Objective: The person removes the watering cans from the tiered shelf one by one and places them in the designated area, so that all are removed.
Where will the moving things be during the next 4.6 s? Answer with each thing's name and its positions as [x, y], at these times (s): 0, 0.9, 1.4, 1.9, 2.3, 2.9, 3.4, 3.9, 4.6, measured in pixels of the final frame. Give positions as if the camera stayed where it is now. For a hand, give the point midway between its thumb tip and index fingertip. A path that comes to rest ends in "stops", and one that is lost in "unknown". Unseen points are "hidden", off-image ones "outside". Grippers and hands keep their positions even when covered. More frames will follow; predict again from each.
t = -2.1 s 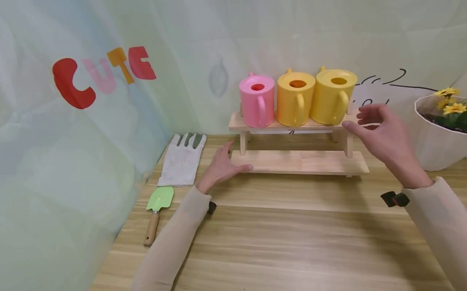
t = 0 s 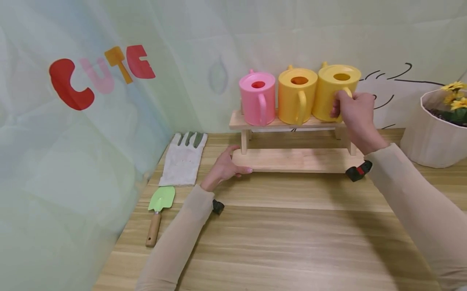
light yellow watering can: [335, 93] [339, 94] [345, 96] [354, 104] [363, 116] [368, 145] [369, 160] [368, 175] [363, 185]
right hand: [324, 99] [337, 102] [346, 108] [357, 116] [369, 130] [374, 161] [374, 179] [370, 193] [365, 202]

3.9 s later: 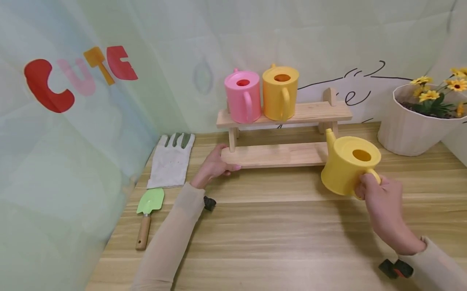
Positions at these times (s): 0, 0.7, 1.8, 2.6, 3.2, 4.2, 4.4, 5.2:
light yellow watering can: [350, 165] [343, 175] [345, 181] [346, 183] [348, 184] [342, 189] stops
right hand: [353, 182] [349, 191] [345, 201] [341, 200] [345, 199] [373, 173] [378, 158] [339, 111]

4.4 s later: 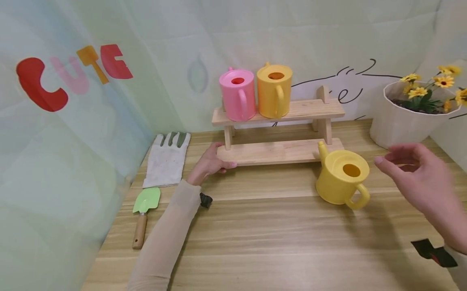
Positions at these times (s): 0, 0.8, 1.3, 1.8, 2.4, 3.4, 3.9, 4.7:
right hand: [370, 153] [332, 108] [299, 92] [275, 93] [264, 100] [262, 100] [263, 98] [268, 98]

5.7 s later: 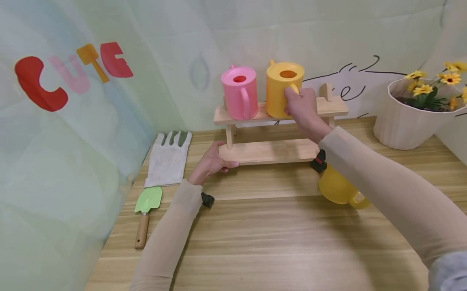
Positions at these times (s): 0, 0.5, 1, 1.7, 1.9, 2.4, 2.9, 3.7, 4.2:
orange-yellow watering can: [284, 90] [287, 92] [289, 96] [297, 108] [299, 113] [302, 127] [303, 141] [306, 158] [306, 168]
right hand: [278, 99] [281, 103] [285, 108] [295, 123] [296, 129] [299, 143] [302, 156] [305, 178] [305, 188]

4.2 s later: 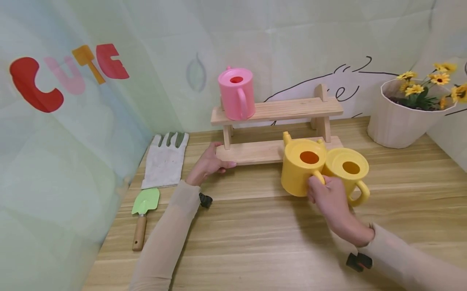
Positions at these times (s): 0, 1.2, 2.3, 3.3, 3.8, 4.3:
orange-yellow watering can: [303, 167] [301, 177] stops
right hand: [302, 187] [300, 196] [294, 199] [298, 196] [305, 197] [312, 192]

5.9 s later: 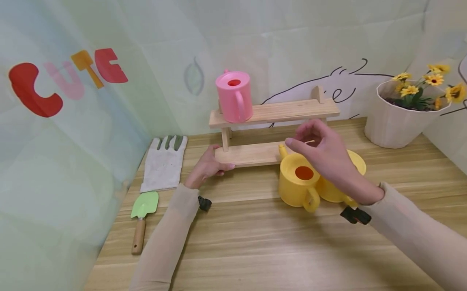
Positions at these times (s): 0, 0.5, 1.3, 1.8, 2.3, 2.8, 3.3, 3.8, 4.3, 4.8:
right hand: [282, 138] [269, 123] [253, 111] [240, 108] [232, 104] [229, 107] [224, 108] [226, 107] [226, 106] [222, 104]

